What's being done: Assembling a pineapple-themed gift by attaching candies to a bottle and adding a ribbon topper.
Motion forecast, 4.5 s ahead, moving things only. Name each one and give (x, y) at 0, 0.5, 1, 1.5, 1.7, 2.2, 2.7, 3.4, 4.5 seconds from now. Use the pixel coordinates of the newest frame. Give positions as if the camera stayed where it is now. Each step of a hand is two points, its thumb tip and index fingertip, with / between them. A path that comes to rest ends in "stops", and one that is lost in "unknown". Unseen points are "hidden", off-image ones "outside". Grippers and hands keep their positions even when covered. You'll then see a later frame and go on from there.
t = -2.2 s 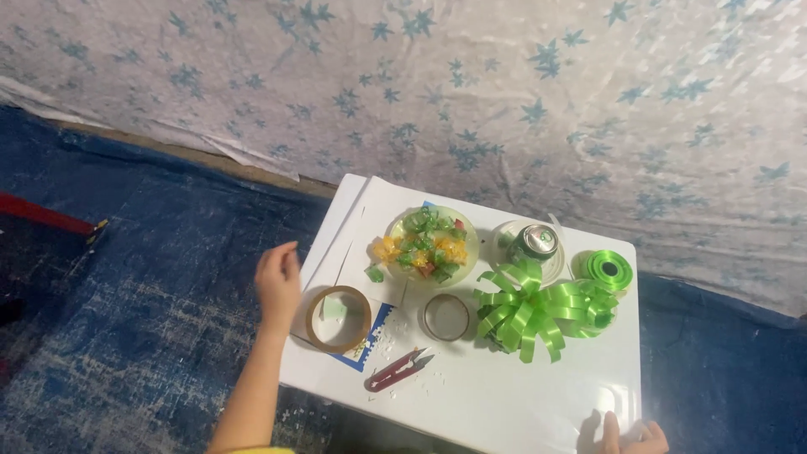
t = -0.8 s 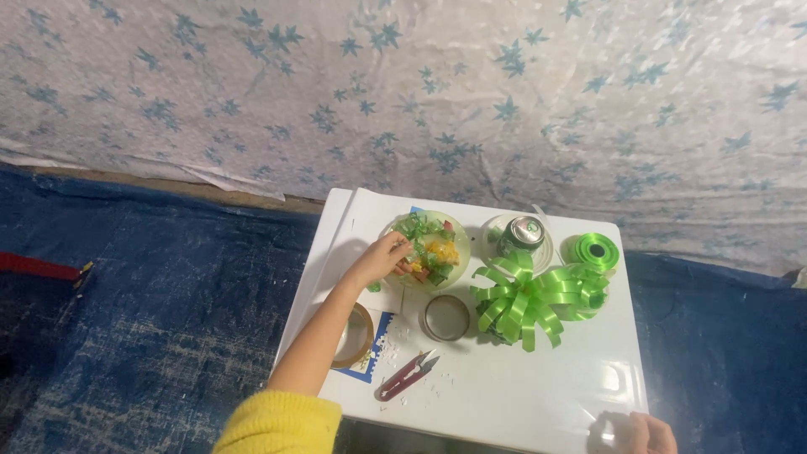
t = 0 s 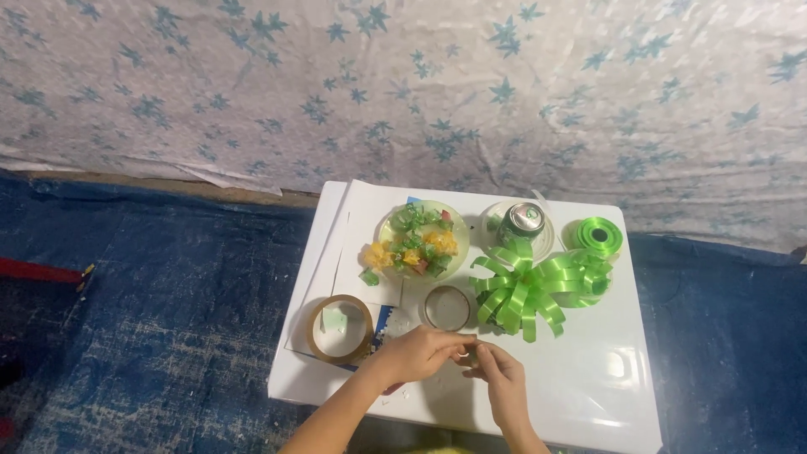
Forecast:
thin white double-sided tape roll: (446, 308) (434, 304) (439, 317) (441, 311) (450, 308) (459, 314) (461, 314) (441, 322) (451, 313)
red thread snips: (392, 387) (392, 387) (392, 387) (392, 387) (392, 387) (417, 357) (423, 362) (452, 357) (420, 363)
left hand: (443, 351)/(474, 340) (422, 323)/(423, 320) (420, 325)/(438, 307) (429, 322)/(444, 314) (414, 315)/(427, 280) (414, 371)/(415, 335) (418, 390)/(432, 364) (451, 372)/(464, 385) (420, 354)/(429, 335)
right hand: (482, 349)/(467, 344) (469, 344)/(454, 329) (465, 338)/(461, 334) (463, 340)/(455, 342) (470, 334)/(465, 340) (488, 337)/(475, 337) (485, 340)/(474, 338) (469, 351)/(461, 346) (439, 342)/(439, 327)

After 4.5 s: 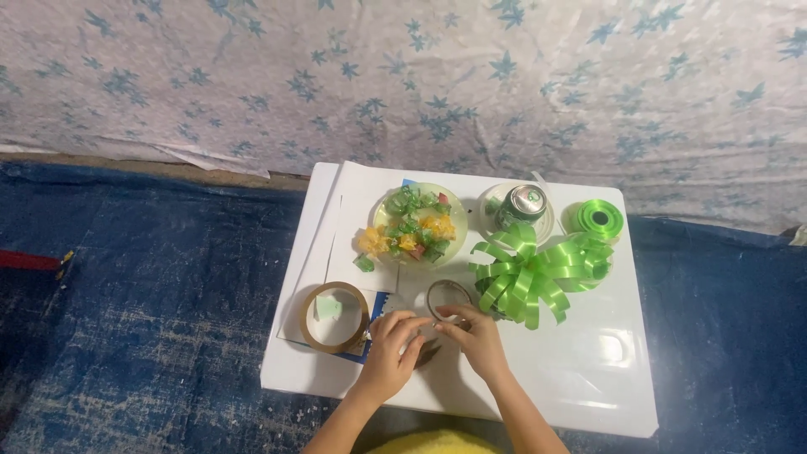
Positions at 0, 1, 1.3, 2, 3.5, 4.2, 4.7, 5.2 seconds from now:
green wrapped candy: hidden (444, 310) (442, 311) (445, 311) (449, 312) (451, 308) (470, 320) (482, 339)
left hand: (421, 341)/(430, 322) (417, 324)/(423, 318) (435, 325)/(432, 323) (438, 320)/(431, 317) (438, 327)/(438, 319) (437, 315)/(440, 311) (406, 290)/(395, 306) (422, 328)/(430, 323)
right hand: (440, 329)/(439, 314) (452, 325)/(450, 306) (450, 328)/(449, 308) (448, 331)/(448, 313) (453, 331)/(453, 317) (453, 325)/(454, 312) (489, 337)/(482, 310) (461, 350)/(475, 330)

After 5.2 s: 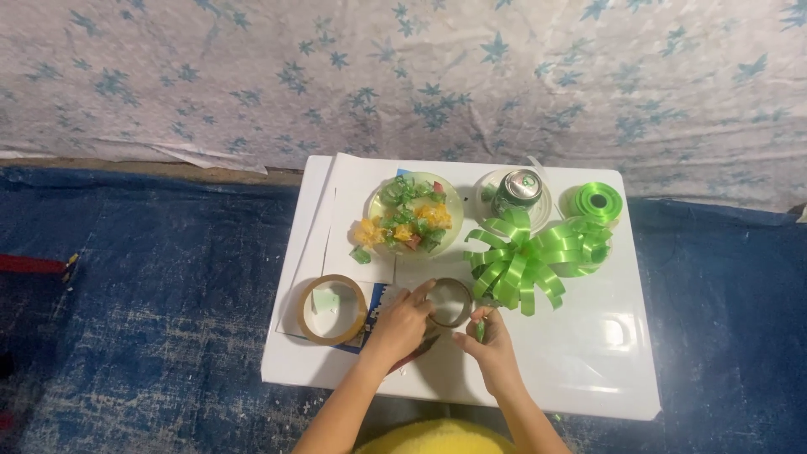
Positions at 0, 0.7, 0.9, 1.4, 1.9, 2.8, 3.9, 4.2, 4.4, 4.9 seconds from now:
green wrapped candy: (479, 329) (482, 327) (485, 327) (493, 326) (496, 327) (501, 329) (482, 328) (479, 327) (477, 322) (463, 316)
thin white double-sided tape roll: (448, 303) (435, 314) (435, 313) (437, 308) (441, 312) (461, 301) (439, 309) (437, 306) (439, 299) (442, 290)
red thread snips: (414, 352) (414, 352) (414, 352) (414, 352) (414, 352) (414, 340) (437, 351) (434, 346) (433, 344) (406, 324)
left hand: (419, 320)/(427, 315) (408, 324)/(430, 299) (410, 315)/(415, 299) (417, 306)/(420, 310) (421, 313)/(424, 308) (413, 357)/(413, 326) (442, 364)/(448, 374) (444, 362)/(452, 369) (436, 361)/(438, 367) (410, 345)/(398, 321)
right hand: (458, 340)/(472, 320) (472, 336)/(467, 330) (474, 331)/(459, 322) (474, 332)/(464, 316) (478, 327)/(470, 323) (479, 343)/(484, 330) (464, 352)/(466, 331) (460, 348)/(462, 328) (460, 337)/(463, 324) (446, 320)/(445, 311)

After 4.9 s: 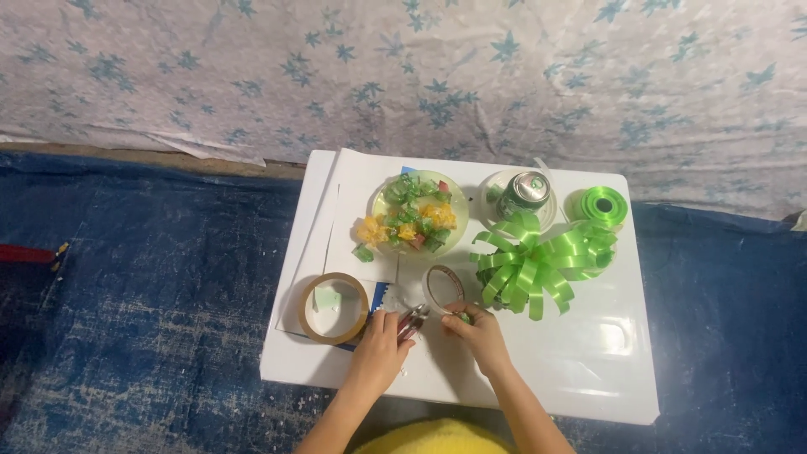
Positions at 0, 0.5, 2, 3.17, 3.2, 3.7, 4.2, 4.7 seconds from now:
green wrapped candy: (464, 317) (458, 325) (420, 313) (440, 311) (439, 311) (446, 302) (449, 302) (441, 307)
left hand: (410, 344)/(399, 320) (427, 337)/(439, 327) (412, 315)/(415, 289) (427, 325)/(415, 290) (425, 324)/(414, 290) (429, 336)/(436, 321) (429, 332)/(437, 318) (427, 319)/(422, 302)
right hand: (447, 320)/(446, 311) (440, 332)/(433, 307) (449, 319)/(449, 291) (446, 332)/(450, 290) (446, 331)/(451, 289) (452, 322)/(467, 280) (449, 321)/(470, 280) (447, 329)/(461, 285)

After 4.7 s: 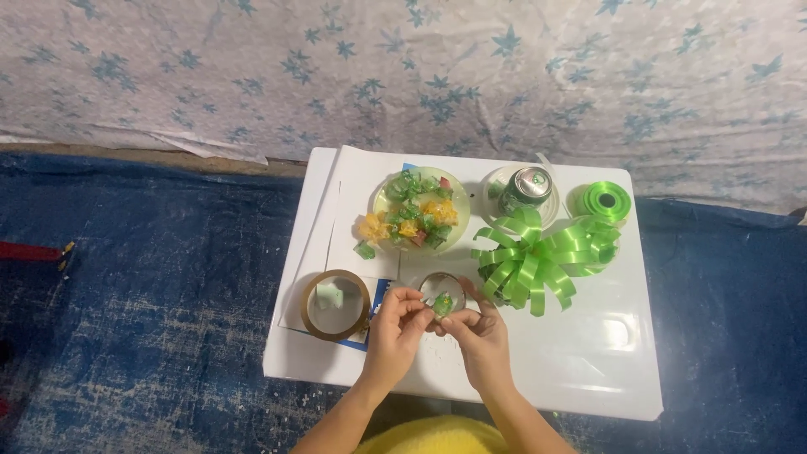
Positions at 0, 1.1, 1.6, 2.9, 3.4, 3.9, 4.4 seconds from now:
green wrapped candy: (441, 304) (436, 309) (439, 306) (434, 316) (425, 312) (387, 330) (396, 320)
green candy pineapple with ribbon top: (523, 264) (523, 264) (523, 264) (523, 264) (523, 264) (518, 267) (523, 245)
left hand: (427, 316)/(422, 299) (427, 327)/(428, 319) (423, 324)/(424, 317) (428, 324)/(424, 288) (416, 316)/(415, 286) (379, 329)/(378, 299) (384, 319)/(383, 313)
right hand: (447, 325)/(462, 281) (440, 332)/(443, 301) (446, 324)/(447, 301) (458, 326)/(449, 318) (462, 330)/(456, 328) (509, 311)/(526, 268) (526, 264)/(536, 229)

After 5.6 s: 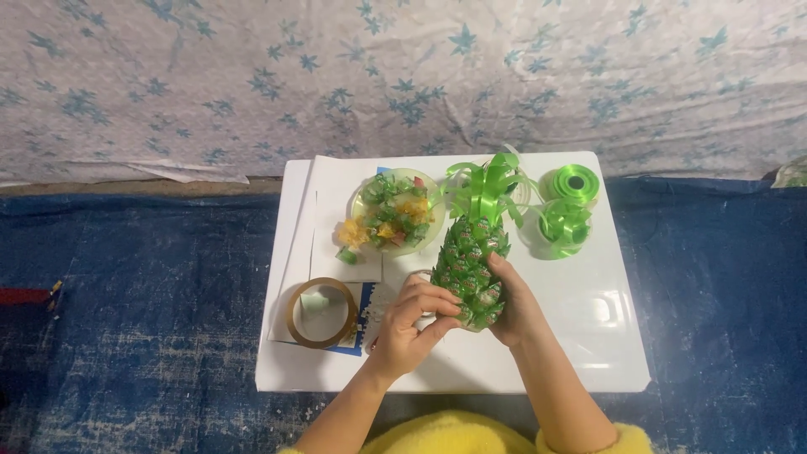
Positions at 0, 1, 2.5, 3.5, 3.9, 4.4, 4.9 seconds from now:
green candy pineapple with ribbon top: (473, 265) (483, 265) (496, 266) (491, 266) (497, 263) (498, 263) (505, 263)
left hand: (459, 324)/(455, 316) (463, 321)/(465, 310) (454, 300)/(450, 310) (461, 309)/(462, 302) (455, 320)/(442, 285) (462, 310)/(467, 301) (464, 310)/(466, 311)
right hand: (495, 259)/(472, 253) (505, 262)/(483, 252) (527, 278)/(508, 253) (519, 266)/(498, 249) (529, 262)/(506, 244) (532, 257)/(511, 241) (540, 273)/(520, 247)

